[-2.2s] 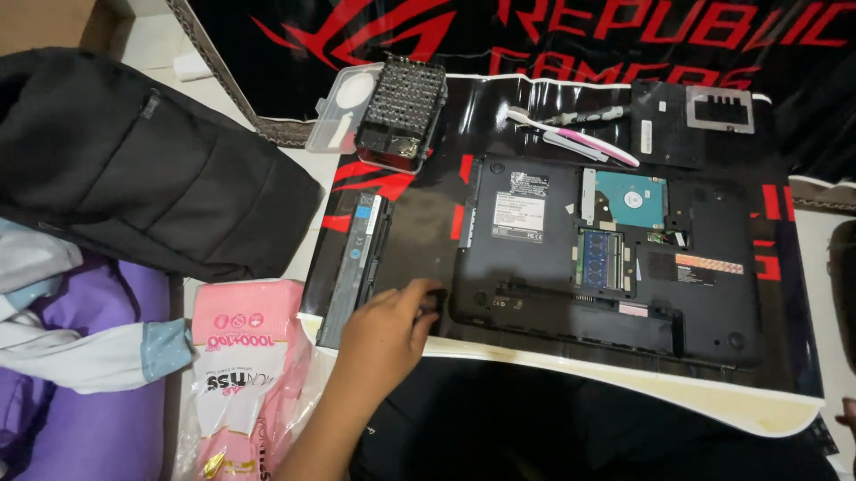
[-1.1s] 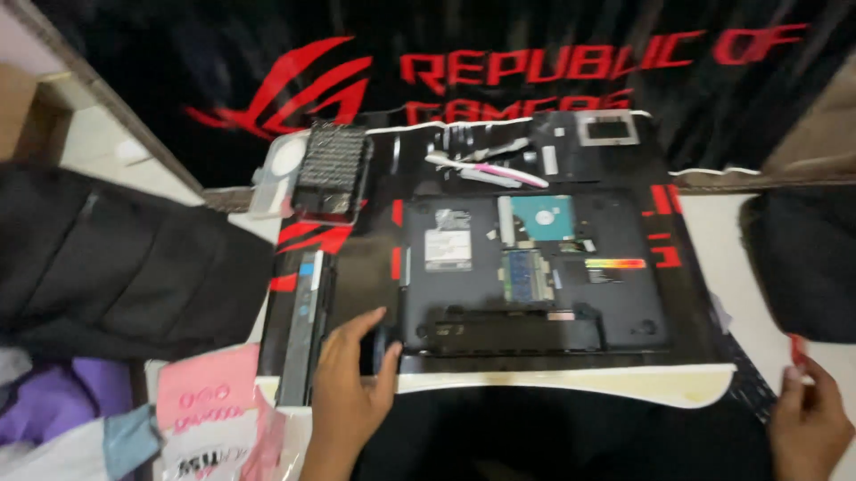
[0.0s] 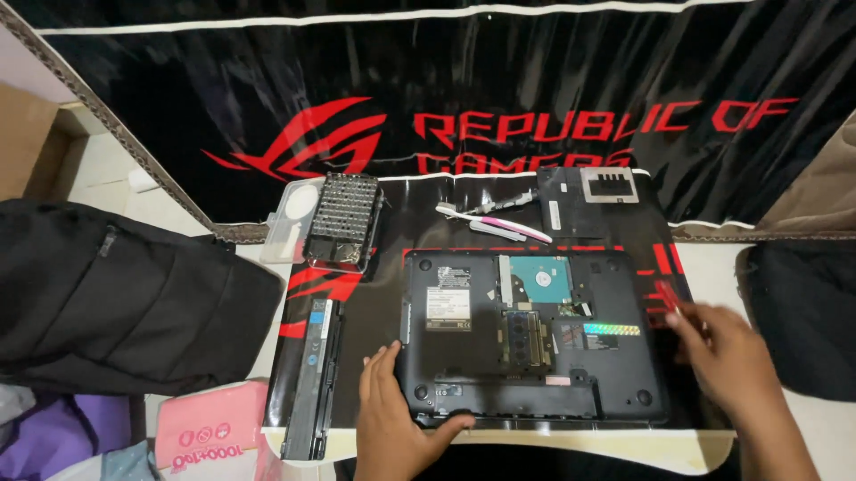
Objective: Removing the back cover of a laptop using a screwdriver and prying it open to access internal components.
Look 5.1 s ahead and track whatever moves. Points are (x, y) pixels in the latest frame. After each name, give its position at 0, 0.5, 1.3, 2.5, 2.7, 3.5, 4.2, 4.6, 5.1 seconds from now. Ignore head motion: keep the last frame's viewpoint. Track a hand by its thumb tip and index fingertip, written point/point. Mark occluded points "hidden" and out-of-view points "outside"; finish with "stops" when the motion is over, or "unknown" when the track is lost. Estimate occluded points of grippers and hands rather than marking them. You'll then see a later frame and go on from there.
gray and black precision screwdriver: (500, 203) (500, 203) (487, 198) (589, 275) (589, 274) (599, 282) (563, 307) (618, 474) (367, 311)
left hand: (472, 417)/(394, 346) (447, 392)/(391, 335) (449, 220)/(465, 182) (579, 296)/(597, 258) (578, 297)/(595, 259) (438, 389)/(422, 364) (445, 393)/(423, 357) outside/(535, 443) (363, 349)/(348, 320)
right hand: (672, 321)/(674, 314) (629, 244)/(633, 248) (509, 190)/(505, 188) (617, 285)/(612, 281) (611, 287)/(607, 279) (607, 291)/(613, 269) (572, 316)/(584, 294) outside/(636, 464) (691, 315)/(689, 303)

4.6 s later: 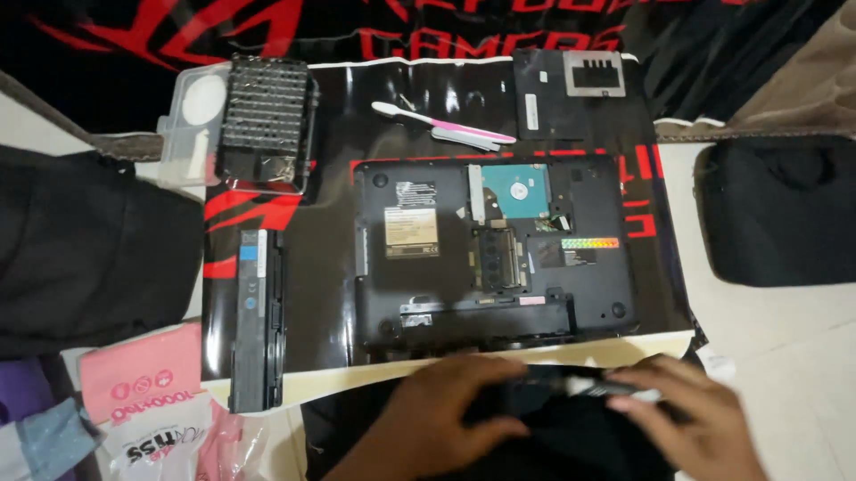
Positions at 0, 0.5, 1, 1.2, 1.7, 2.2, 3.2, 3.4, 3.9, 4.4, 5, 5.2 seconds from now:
red-handled screwdriver: hidden hidden (620, 205) (627, 209) (682, 221) outside (630, 367) (545, 355) (612, 331) (698, 344) (727, 314) (669, 271)
gray and black precision screwdriver: (595, 387) (313, 236) (302, 227) (302, 230) (297, 247) (292, 253) stops
left hand: (513, 419)/(513, 366) (312, 281)/(288, 250) (305, 280)/(276, 250) (306, 285)/(273, 253) (310, 297)/(279, 263) (376, 315)/(362, 272) (309, 334)/(298, 288) (305, 337)/(301, 290) (314, 319)/(306, 289) (387, 314)/(349, 264) (411, 309)/(354, 253) (408, 263)/(350, 217)
right hand: (614, 400)/(610, 373) (675, 220)/(674, 206) (629, 227)/(630, 213) (632, 230)/(640, 207) (698, 256)/(690, 230) outside/(846, 332) (658, 358)/(596, 357) (556, 360)/(576, 337) (633, 338)/(608, 331) (714, 359)/(709, 354) (698, 304)/(707, 285) (657, 270)/(639, 237)

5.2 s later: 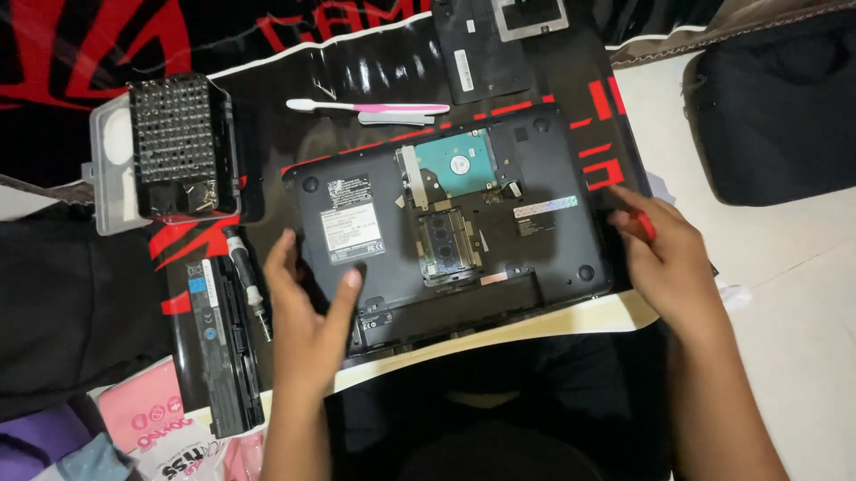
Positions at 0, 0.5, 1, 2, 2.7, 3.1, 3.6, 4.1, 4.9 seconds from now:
black laptop: (445, 227) (449, 230) (450, 231) (457, 244) (457, 279) (458, 300) (456, 293) (470, 299) (463, 282)
black laptop back cover: (445, 227) (449, 230) (450, 231) (458, 248) (457, 285) (458, 305) (457, 301) (470, 304) (464, 288)
red-handled screwdriver: (643, 226) (601, 187) (606, 184) (759, 237) (810, 318) (807, 301) (735, 230) outside (759, 294)
left hand: (350, 275)/(287, 235) (344, 223)/(282, 199) (309, 217)/(264, 201) (306, 270)/(233, 234) (248, 279)/(183, 239) (239, 289)/(180, 248) (241, 287)/(184, 256) (243, 296)/(181, 269) (240, 275)/(176, 253)
right hand: (630, 227)/(608, 192) (584, 194)/(580, 170) (593, 192)/(582, 175) (718, 198)/(724, 160) (775, 238)/(783, 213) (751, 235)/(789, 232) (695, 209)/(755, 206) outside (716, 307)/(728, 348)

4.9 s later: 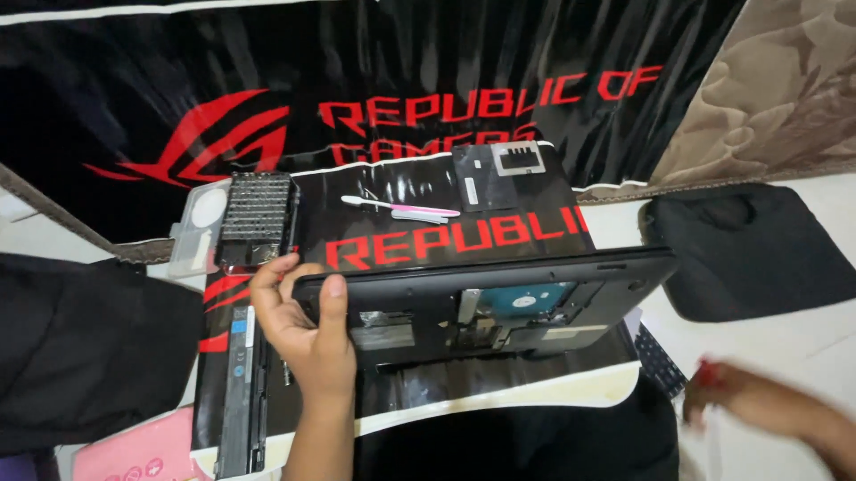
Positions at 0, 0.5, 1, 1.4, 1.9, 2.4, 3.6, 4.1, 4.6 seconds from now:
black laptop: (475, 310) (473, 299) (473, 301) (478, 295) (475, 295) (477, 293) (453, 285) (449, 297) (449, 310)
black laptop back cover: (475, 314) (473, 302) (472, 304) (477, 299) (475, 299) (476, 297) (453, 285) (449, 297) (449, 310)
red-handled screwdriver: (708, 374) (626, 434) (618, 436) (629, 437) (633, 429) (640, 430) hidden (685, 347) (685, 347)
left hand: (333, 280)/(293, 263) (327, 276)/(290, 258) (328, 277)/(290, 259) (328, 274)/(288, 255) (328, 275)/(287, 257) (326, 272)/(287, 254) (334, 238)/(276, 234) (335, 232)/(293, 235) (374, 261)/(306, 242)
right hand: (676, 386)/(693, 425) (606, 434)/(653, 480) (611, 445)/outside (613, 440)/(663, 459) (627, 433)/(663, 446) (621, 432)/(674, 387) (643, 301)/(650, 293) (548, 289)/(561, 263) (539, 314)/(568, 292)

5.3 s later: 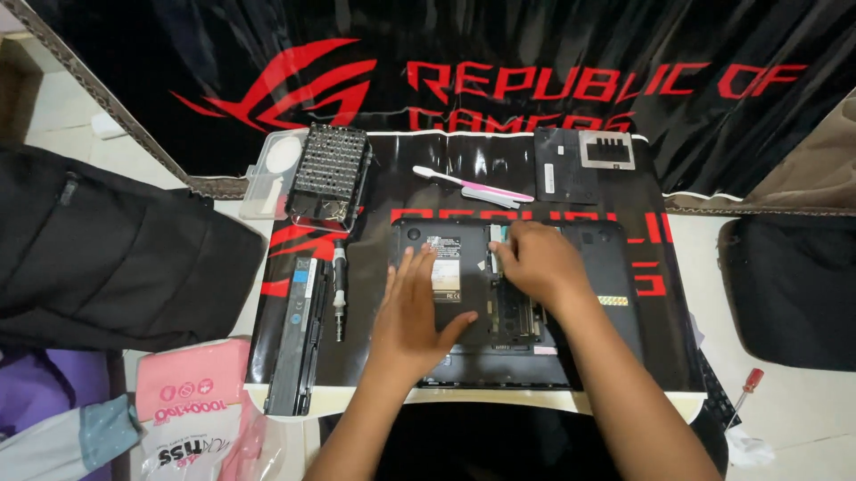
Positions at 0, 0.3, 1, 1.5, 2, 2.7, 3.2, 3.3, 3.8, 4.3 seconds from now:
teal-labeled hard drive: (515, 246) (512, 245) (515, 241) (590, 236) (802, 371) (719, 383) stops
left hand: (475, 315)/(434, 251) (476, 314)/(432, 251) (470, 318)/(429, 250) (463, 319)/(414, 256) (449, 345)/(408, 276) (435, 345)/(419, 283) (432, 343)/(425, 287) (432, 342)/(425, 287) (437, 343)/(419, 285) (435, 344)/(416, 291)
right hand: (496, 245)/(519, 257) (501, 245)/(512, 255) (501, 241)/(512, 258) (606, 244)/(595, 235) (803, 365)/(800, 390) (734, 340)/(730, 341) (572, 362)/(645, 287) (574, 357)/(641, 285) (574, 350)/(634, 287) (578, 353)/(635, 300)

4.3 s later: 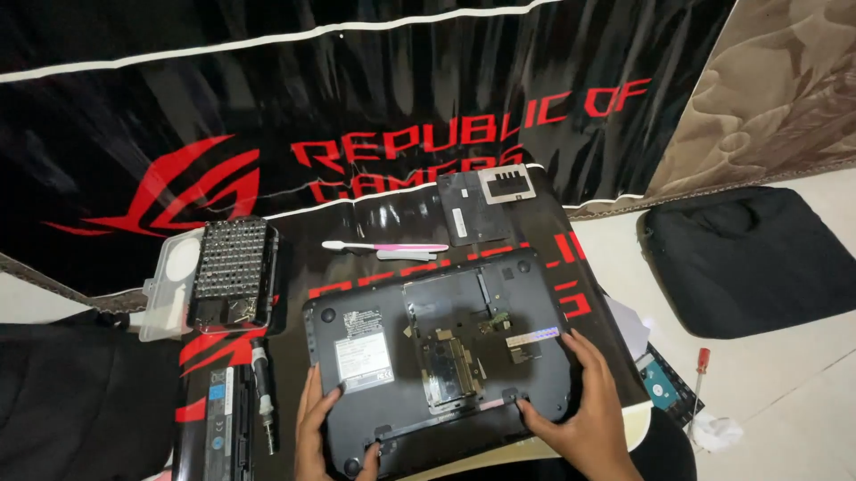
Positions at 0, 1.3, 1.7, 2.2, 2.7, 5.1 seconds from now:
black laptop back cover: (444, 363) (452, 360) (454, 359) (458, 361) (484, 364) (625, 290)
left hand: (372, 437)/(339, 386) (335, 378)/(305, 343) (329, 375)/(305, 343) (326, 364)/(300, 331) (328, 372)/(301, 325) outside
right hand: (522, 402)/(562, 334) (446, 275)/(441, 267) (453, 269)/(445, 259) (511, 250)/(505, 213) (668, 385)/(624, 330) (663, 373)/(660, 335)

